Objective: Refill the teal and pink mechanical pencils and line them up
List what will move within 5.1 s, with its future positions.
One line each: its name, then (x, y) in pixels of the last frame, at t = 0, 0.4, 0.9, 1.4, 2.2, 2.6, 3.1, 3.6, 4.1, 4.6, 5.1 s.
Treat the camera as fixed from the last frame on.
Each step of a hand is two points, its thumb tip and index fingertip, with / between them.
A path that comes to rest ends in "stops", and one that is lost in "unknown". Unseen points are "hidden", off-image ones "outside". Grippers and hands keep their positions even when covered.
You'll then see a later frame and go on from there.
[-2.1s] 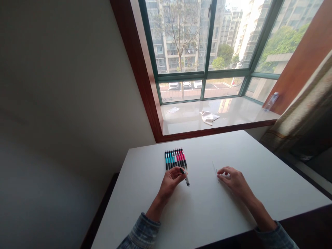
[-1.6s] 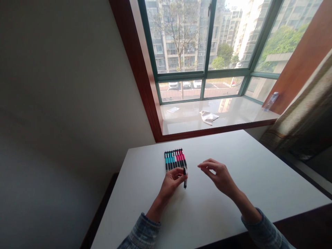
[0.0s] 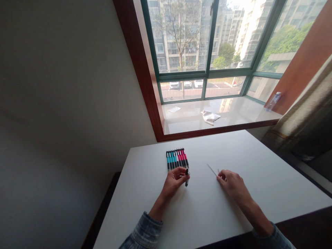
white and black mechanical pencil: (187, 178) (186, 178) (187, 180) (187, 175) (187, 181) (187, 181) (189, 181) (188, 180) (189, 179) (180, 164) (174, 164)
thin pencil refill tube: (212, 169) (209, 183) (199, 162) (195, 164) (190, 166) (191, 166) (194, 165) (194, 165) (194, 164) (188, 164) (182, 163)
small metal pencil tip: (218, 171) (218, 171) hidden hidden (205, 159) (198, 155) (197, 154) (196, 156) (194, 162) (192, 161) (190, 161)
black pencil grip section: (187, 172) (186, 171) (188, 173) (188, 171) (188, 169) (189, 170) (190, 170) (190, 170) (190, 169) (202, 146) (194, 160)
left hand: (192, 176)/(188, 175) (191, 176)/(188, 174) (192, 178)/(192, 175) (190, 175)/(189, 173) (191, 176)/(189, 174) (192, 176)/(190, 174) (194, 176)/(192, 174) (194, 176)/(192, 174) (194, 174)/(193, 174) (182, 166)/(181, 165) (175, 166)/(177, 165)
right hand: (218, 176)/(219, 180) (218, 187)/(218, 191) (195, 168)/(198, 171) (203, 169)/(201, 167) (205, 158)/(203, 158) (200, 155)/(200, 152) (198, 156)/(198, 151) (197, 158)/(197, 154) (192, 173)/(190, 167) (204, 149)/(200, 147) (195, 162)/(194, 160)

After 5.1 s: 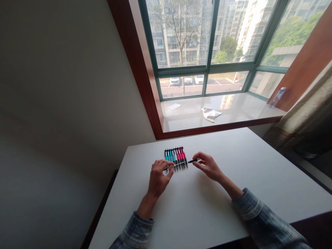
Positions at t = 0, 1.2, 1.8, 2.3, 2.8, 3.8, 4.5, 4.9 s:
white and black mechanical pencil: (172, 165) (178, 171) (180, 171) (178, 170) (179, 172) (179, 173) (178, 177) (179, 164)
black pencil grip section: (193, 160) (189, 168) (189, 171) (187, 168) (188, 170) (187, 172) (185, 175) (189, 166)
left hand: (173, 167)/(175, 167) (182, 171)/(183, 171) (183, 172)/(185, 172) (181, 171)/(182, 171) (183, 172)/(184, 172) (183, 174)/(184, 173) (166, 165)/(166, 154) (169, 163)/(170, 161)
right hand: (194, 163)/(193, 161) (189, 171)/(190, 167) (188, 166)/(194, 176) (191, 168)/(190, 167) (189, 169)/(194, 174) (190, 172)/(193, 176) (189, 172)/(191, 180) (193, 164)/(190, 170)

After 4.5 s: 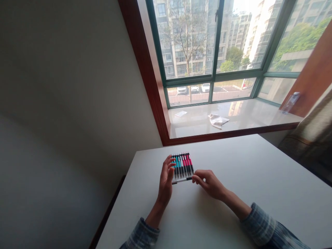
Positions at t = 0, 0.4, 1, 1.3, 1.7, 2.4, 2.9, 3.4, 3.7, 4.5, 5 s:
white and black mechanical pencil: (182, 180) (184, 167) (181, 173) (196, 160) (194, 164) (194, 166) hidden hidden hidden hidden hidden
black pencil grip section: (189, 178) (193, 169) (187, 180) (199, 165) hidden hidden hidden hidden hidden hidden hidden
bunch of teal and pink pencils: (182, 165) (182, 165) (182, 165) (182, 165) (182, 165) (182, 165) (178, 163) (172, 165) (173, 168) (208, 156) (245, 157)
left hand: (171, 167)/(172, 157) (174, 166)/(175, 164) (175, 166)/(175, 161) (173, 166)/(173, 163) (172, 166)/(173, 164) (170, 167)/(168, 164) (167, 171)/(166, 163) (154, 168)/(152, 162) (156, 169)/(154, 163) (163, 168)/(164, 164) (167, 169)/(167, 164)
right hand: (193, 175)/(195, 184) (197, 167)/(195, 174) (192, 185)/(190, 182) (200, 168)/(199, 168) (197, 170)/(196, 171) (194, 166)/(195, 161) (167, 168)/(184, 154) (168, 173)/(172, 162) (174, 176)/(171, 172) (208, 162)/(206, 158) (242, 158)/(246, 155)

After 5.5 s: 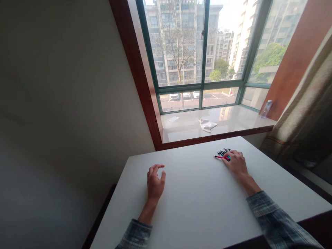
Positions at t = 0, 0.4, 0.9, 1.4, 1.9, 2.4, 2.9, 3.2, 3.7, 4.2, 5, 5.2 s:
pink mechanical pencil: (223, 158) (195, 148) (176, 165) (176, 164) (175, 161) (175, 164) (168, 160) (163, 161) (166, 162) (178, 165) (178, 164) (180, 166)
small metal pencil tip: hidden hidden (174, 152) (185, 161) (182, 155) (182, 157) (182, 159) (173, 162) stops
black pencil grip section: hidden hidden (175, 156) (182, 162) (179, 158) (180, 160) (170, 154) (164, 154) (169, 155) (183, 162) (181, 160) (182, 158)
left hand: (163, 171)/(165, 167) (174, 157)/(176, 159) (178, 159)/(179, 161) (179, 164)/(182, 161) (177, 160)/(180, 163) (178, 160)/(180, 165) (170, 156)/(171, 159) (165, 156)/(165, 159) (169, 160)/(167, 161) (181, 165)/(180, 166) (181, 162)/(180, 164) (183, 163)/(183, 165)
right hand: (223, 157)/(225, 157) (195, 148)/(194, 149) (176, 167)/(177, 169) (185, 155)/(191, 164) (183, 156)/(183, 159) (183, 156)/(182, 158) (183, 159)/(182, 160) (176, 161)/(172, 161) (179, 163)/(179, 164) (183, 156)/(189, 164) (182, 157)/(181, 158) (181, 158)/(181, 156)

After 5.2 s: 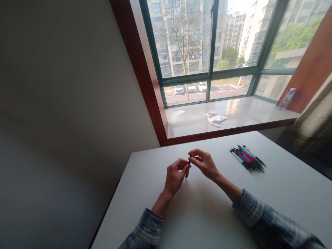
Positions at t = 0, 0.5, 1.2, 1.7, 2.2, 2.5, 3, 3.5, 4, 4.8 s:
pink mechanical pencil: (188, 168) (189, 169) (189, 169) (189, 169) (190, 169) (190, 169) (190, 169) (175, 160) stops
black pencil grip section: (189, 158) (190, 158) (190, 158) (190, 155) (190, 155) (191, 153) (200, 145) (192, 165) (185, 164) (181, 164)
thin pencil refill tube: hidden hidden hidden hidden hidden hidden (193, 159) (171, 148) stops
left hand: (192, 164)/(191, 166) (191, 164)/(192, 164) (191, 164)/(193, 164) (191, 164)/(192, 163) (191, 164)/(193, 163) (192, 164)/(193, 163) (192, 166)/(193, 166) (174, 155)/(175, 155) stops
right hand: (189, 158)/(188, 155) (190, 158)/(189, 148) (190, 159)/(188, 147) (189, 159)/(188, 149) (188, 159)/(190, 148) (191, 155)/(191, 146) (202, 145)/(203, 138) (192, 168)/(189, 168) (188, 168)/(184, 152) (183, 168)/(181, 152)

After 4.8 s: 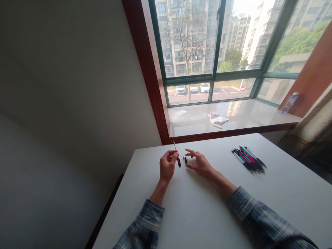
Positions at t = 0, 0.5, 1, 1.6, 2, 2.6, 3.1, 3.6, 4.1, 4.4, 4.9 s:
pink mechanical pencil: (178, 158) (187, 163) (176, 158) (167, 158) (161, 156) (162, 157) (163, 157) (164, 157) (169, 158) (176, 161) (176, 161)
thin pencil refill tube: (175, 145) (189, 153) (188, 159) (178, 161) (178, 167) (181, 169) (181, 167) (183, 166) (184, 169) stops
left hand: (178, 152)/(178, 153) (191, 160)/(190, 161) (183, 155)/(183, 158) (178, 152)/(178, 156) (170, 150)/(169, 153) (172, 151)/(170, 153) (173, 151)/(171, 154) (174, 152)/(173, 154) (179, 154)/(179, 157) (186, 160)/(187, 163) (186, 158)/(187, 165)
right hand: (187, 165)/(185, 149) (188, 155)/(187, 156) (188, 157)/(187, 157) (182, 174)/(179, 171) (180, 179)/(176, 179) (180, 181)/(179, 184) (180, 178)/(180, 180) (183, 175)/(182, 177) (187, 170)/(180, 161) (188, 165)/(182, 154) (187, 164)/(182, 158)

